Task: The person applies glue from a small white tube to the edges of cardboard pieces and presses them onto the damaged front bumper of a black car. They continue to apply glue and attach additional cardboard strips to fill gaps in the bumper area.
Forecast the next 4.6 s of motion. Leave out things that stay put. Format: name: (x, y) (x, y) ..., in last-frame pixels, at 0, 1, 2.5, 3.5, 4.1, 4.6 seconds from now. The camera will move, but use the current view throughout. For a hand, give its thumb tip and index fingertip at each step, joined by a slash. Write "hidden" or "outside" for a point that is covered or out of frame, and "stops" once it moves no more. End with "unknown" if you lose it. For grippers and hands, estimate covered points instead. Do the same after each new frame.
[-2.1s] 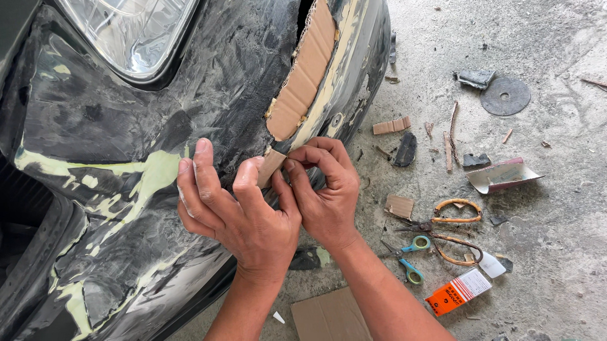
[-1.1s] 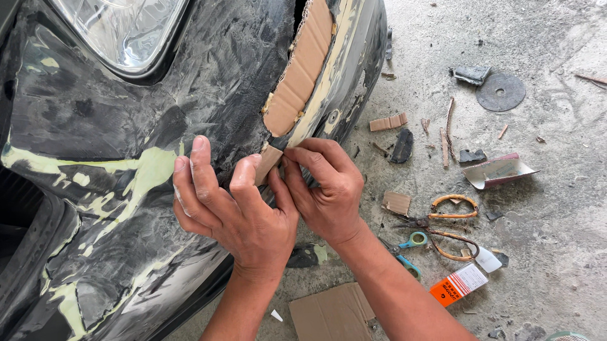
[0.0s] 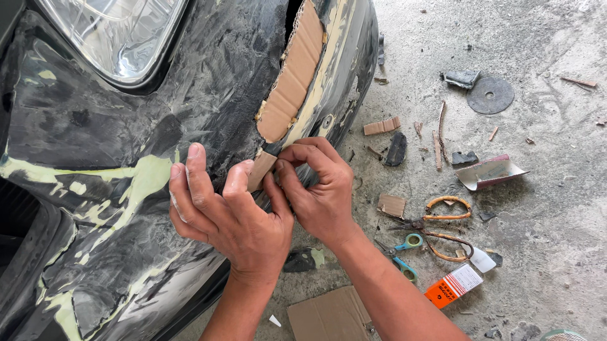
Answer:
small white glue tube: hidden (349, 250) (315, 166) (308, 166) (307, 166) (331, 154)
small tapered cardboard patch: (262, 169) (261, 173) (247, 180) stops
left hand: (256, 170)/(244, 171) (264, 171)/(227, 166) (249, 190)/(219, 166) stops
right hand: (284, 160)/(280, 163) (334, 174)/(341, 169) (313, 176)/(307, 161) (308, 173)/(299, 160) (306, 174)/(297, 162) (334, 165)/(330, 149)

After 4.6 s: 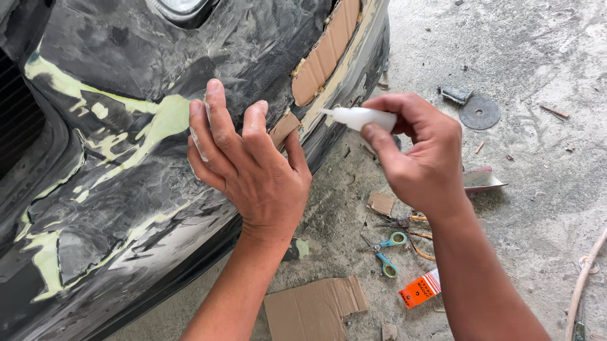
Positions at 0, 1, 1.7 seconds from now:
small white glue tube: (362, 118) (382, 143) (337, 199)
left hand: (292, 127)/(260, 109) (296, 121)/(253, 104) (279, 177)/(279, 139)
right hand: (366, 128)/(366, 110) (383, 153)/(389, 140) (338, 207)/(337, 200)

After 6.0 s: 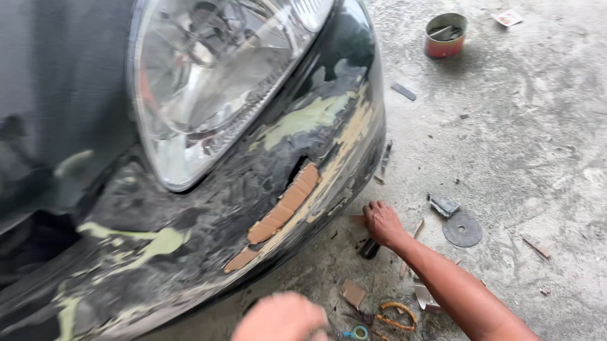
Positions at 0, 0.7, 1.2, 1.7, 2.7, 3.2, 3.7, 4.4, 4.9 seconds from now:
narrow creased cardboard strip: (358, 222) (435, 245) (414, 218) (402, 196) (299, 156) (370, 158) (388, 209) (358, 181) (372, 234)
left hand: (327, 339)/(309, 332) (291, 162)/(277, 173) (284, 157)/(280, 159) (285, 161)/(281, 155) (267, 164)/(282, 161) (305, 184)/(287, 175) (321, 188)/(301, 169) (333, 174)/(304, 165) (334, 163)/(302, 166)
right hand: (370, 215)/(368, 214) (438, 254)/(434, 252) (424, 233)/(413, 215) (404, 209)/(409, 187) (307, 140)/(301, 139) (379, 159)/(377, 144) (401, 208)/(395, 203) (370, 176)/(369, 176) (376, 233)/(374, 230)

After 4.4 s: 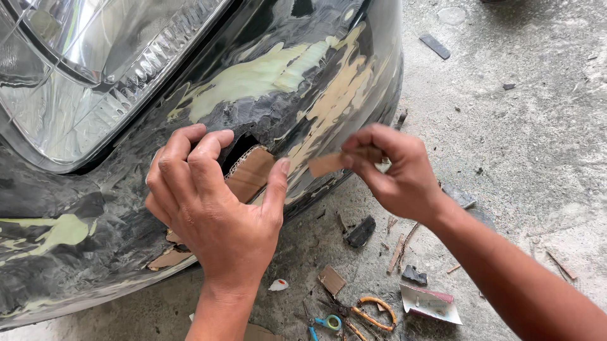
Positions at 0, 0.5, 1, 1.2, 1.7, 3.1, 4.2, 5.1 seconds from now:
narrow creased cardboard strip: (332, 163) (353, 226) (397, 226) (408, 218) (391, 212) (355, 228) (320, 188) (326, 182)
left hand: (280, 155)/(227, 140) (289, 138)/(224, 140) (254, 200)/(227, 183) (278, 331)/(272, 303) outside (345, 235)/(345, 233) (310, 197)/(308, 200) (316, 194)/(314, 194)
right hand: (349, 158)/(347, 159) (357, 226)/(356, 221) (404, 221)/(398, 218) (412, 215)/(411, 192) (395, 207)/(399, 188) (364, 231)/(361, 221) (331, 176)/(336, 173) (339, 171)/(344, 169)

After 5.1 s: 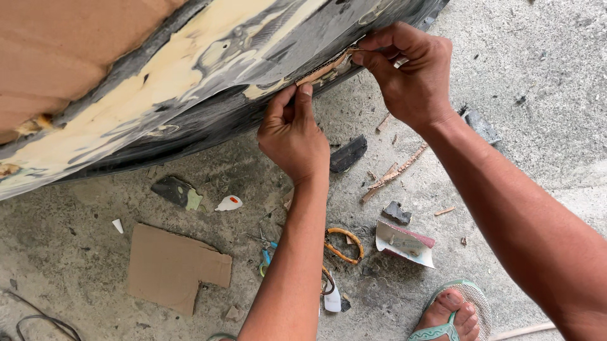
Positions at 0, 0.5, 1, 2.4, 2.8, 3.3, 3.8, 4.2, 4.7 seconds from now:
left hand: (304, 88)/(301, 87) (303, 113)/(295, 120) (307, 94)/(303, 94) (314, 85)/(310, 72) (317, 85)/(309, 69) (318, 86)/(309, 66) (314, 88)/(311, 63) (312, 83)/(307, 67) (312, 78)/(311, 66)
right hand: (353, 53)/(363, 51) (358, 49)/(370, 51) (358, 48)/(366, 51) (368, 69)/(391, 51) (350, 54)/(356, 28) (350, 54)/(351, 37) (350, 53)/(354, 37) (351, 48)/(357, 33) (352, 52)/(357, 39)

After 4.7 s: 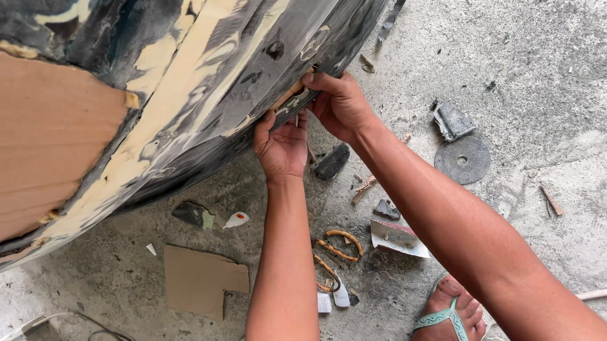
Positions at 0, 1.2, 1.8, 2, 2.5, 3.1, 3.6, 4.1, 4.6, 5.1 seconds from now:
left hand: (272, 111)/(271, 101) (265, 120)/(259, 112) (266, 120)/(260, 108) (267, 120)/(260, 107) (268, 121)/(264, 109) (263, 115)/(265, 104) (263, 122)/(263, 109) (263, 122)/(265, 107) stops
right hand: (304, 82)/(307, 70) (300, 89)/(298, 76) (303, 89)/(299, 76) (307, 88)/(302, 75) (306, 85)/(299, 78) (291, 95)/(291, 84) (291, 95)/(293, 84) (297, 91)/(300, 80) (297, 89)/(299, 80) (303, 92)/(302, 78)

